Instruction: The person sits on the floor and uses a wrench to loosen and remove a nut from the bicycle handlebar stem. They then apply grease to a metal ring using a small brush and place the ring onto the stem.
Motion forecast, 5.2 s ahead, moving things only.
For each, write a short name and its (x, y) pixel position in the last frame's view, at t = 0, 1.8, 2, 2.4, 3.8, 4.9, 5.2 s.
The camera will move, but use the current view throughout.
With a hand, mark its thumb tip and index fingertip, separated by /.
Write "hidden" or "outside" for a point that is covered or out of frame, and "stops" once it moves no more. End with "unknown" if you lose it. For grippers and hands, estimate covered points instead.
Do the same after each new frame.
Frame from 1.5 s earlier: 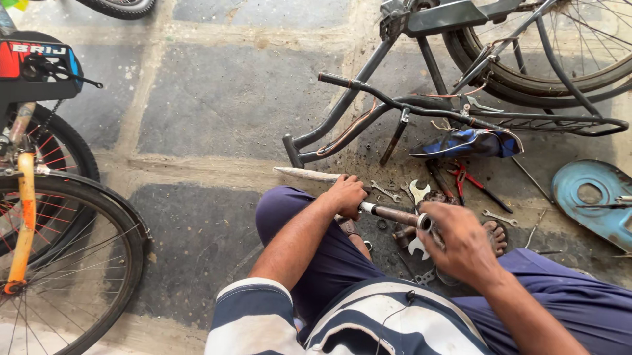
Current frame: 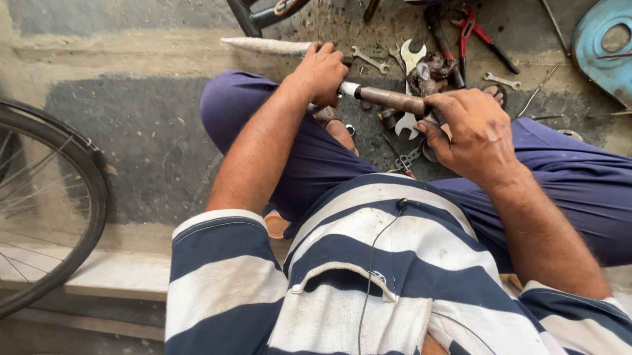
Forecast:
bicycle fork with plastic-wrapped legs: (338, 83) (318, 41) stops
shiny metal headset ring: hidden (352, 125) (358, 122) (323, 36) outside hidden hidden
large double open-ended wrench: (410, 87) (410, 87) (410, 87) (410, 87) (414, 96) (415, 104) (415, 105)
right hand: (420, 124)/(435, 95) (361, 134)/(359, 132) (360, 125)/(358, 124) (329, 52)/(326, 41) (398, 111)/(406, 100) (402, 115)/(423, 100) (403, 115)/(423, 100)

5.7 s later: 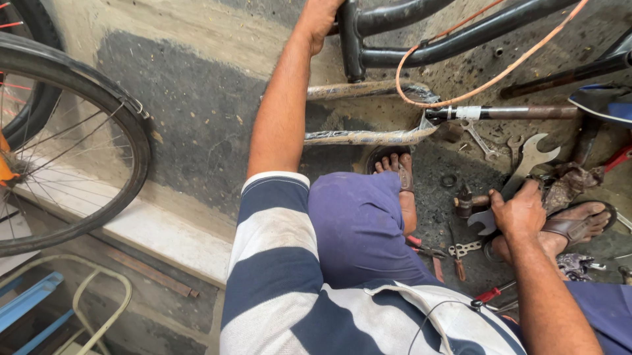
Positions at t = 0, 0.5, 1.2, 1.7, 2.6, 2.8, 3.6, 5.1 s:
large double open-ended wrench: (513, 183) (514, 181) (512, 181) (513, 181) (401, 117) (408, 118) (462, 189) hidden
dark grey bicycle frame: (479, 32) (479, 32) (479, 32) (440, 71) (416, 70) (420, 69) (480, 96) outside
right hand: (491, 191)/(526, 186) (494, 195)/(523, 187) (495, 191)/(521, 182) (498, 191)/(518, 185) (414, 129)/(402, 121) (418, 128)/(411, 131) (461, 202)/(466, 178) unknown

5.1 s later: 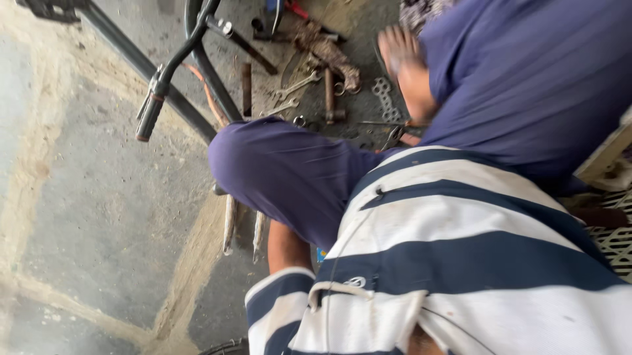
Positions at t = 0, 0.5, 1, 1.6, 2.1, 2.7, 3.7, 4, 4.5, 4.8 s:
yellow grease tub: hidden hidden hidden hidden hidden (288, 5) (265, 57) (282, 54) (291, 65) (295, 81)
red round lid: hidden hidden hidden hidden hidden outside outside (381, 2) outside (400, 15)
left hand: (303, 131)/(304, 137) (327, 93)/(318, 103) (286, 88)/(274, 99) (152, 265)/(137, 271) (99, 151)/(56, 138) (344, 77)/(215, 38) (303, 76)/(225, 78) (317, 83)/(236, 74) (317, 75)/(237, 84) (301, 85)/(250, 97)

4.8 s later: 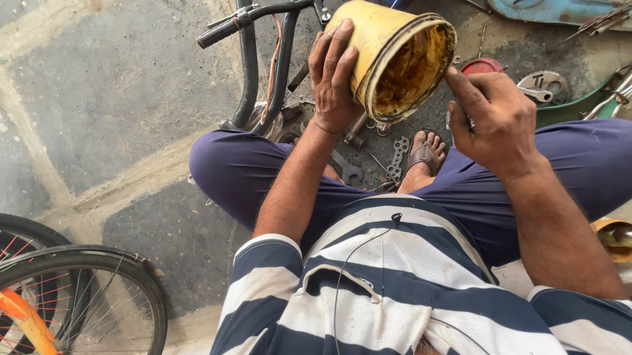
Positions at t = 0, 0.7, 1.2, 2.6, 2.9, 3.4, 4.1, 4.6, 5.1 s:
shiny metal headset ring: hidden hidden hidden hidden hidden hidden (365, 71) (371, 128) (362, 135)
yellow grease tub: (393, 61) (391, 58) (398, 59) (431, 83) stops
left hand: (385, 74)/(353, 47) (385, 75)/(358, 50) (391, 74)/(361, 47) (311, 132)/(310, 122) (337, 126)/(339, 120) (361, 137)/(358, 137) (348, 83)/(352, 61) (358, 140)/(359, 107) (349, 152)/(351, 116)
right hand: (451, 102)/(445, 67) (416, 147)/(369, 95) (460, 148)/(398, 101) (436, 72)/(430, 79) (433, 76)/(427, 83) (420, 69)/(425, 70) (411, 109)/(427, 48) (392, 151)/(402, 118) (386, 159)/(393, 129)

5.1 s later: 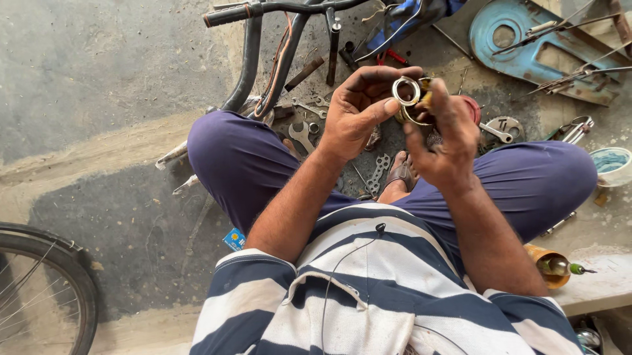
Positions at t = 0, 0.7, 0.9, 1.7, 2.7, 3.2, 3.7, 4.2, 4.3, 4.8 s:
shiny metal headset ring: (406, 91) (407, 88) (407, 92) (408, 93) (406, 92) (405, 93) (406, 95) (411, 109) (408, 106) (404, 101)
left hand: (392, 103)/(398, 73) (393, 104)/(392, 77) (397, 111)/(392, 82) (397, 109)/(402, 77) (400, 114)/(396, 62) (403, 115)/(392, 55) (404, 118)/(391, 55) (404, 127)/(410, 87) (401, 125)/(405, 88) (398, 122)/(399, 84)
right hand: (411, 124)/(438, 87) (405, 144)/(479, 98) (422, 121)/(482, 67) (414, 131)/(483, 103) (417, 129)/(511, 78) (409, 132)/(473, 106) (420, 133)/(494, 93) (426, 124)/(477, 67) (418, 128)/(474, 80) (405, 137)/(424, 108)

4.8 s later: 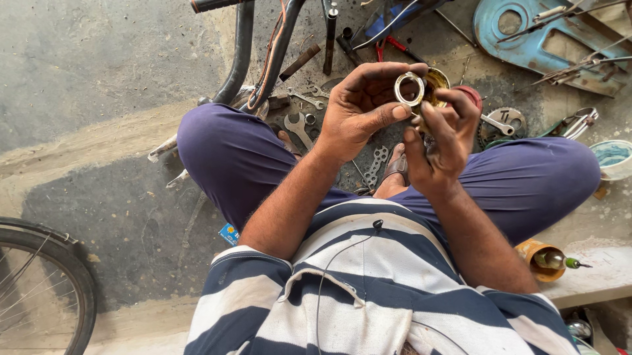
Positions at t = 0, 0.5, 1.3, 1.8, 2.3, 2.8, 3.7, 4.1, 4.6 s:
shiny metal headset ring: (409, 89) (410, 86) (411, 90) (411, 93) (420, 103) (414, 98) (412, 98) stops
left hand: (402, 111)/(404, 70) (403, 108)/(402, 71) (398, 108)/(403, 74) (400, 110)/(404, 77) (410, 120)/(416, 84) (400, 110)/(407, 82) (400, 116)/(402, 82) (401, 118)/(401, 85) (398, 118)/(398, 86)
right hand: (408, 126)/(430, 95) (415, 132)/(480, 85) (407, 128)/(454, 90) (411, 132)/(462, 89) (432, 120)/(482, 64) (409, 139)/(463, 106) (407, 149)/(474, 113) (402, 141)/(457, 118) (403, 140)/(472, 108)

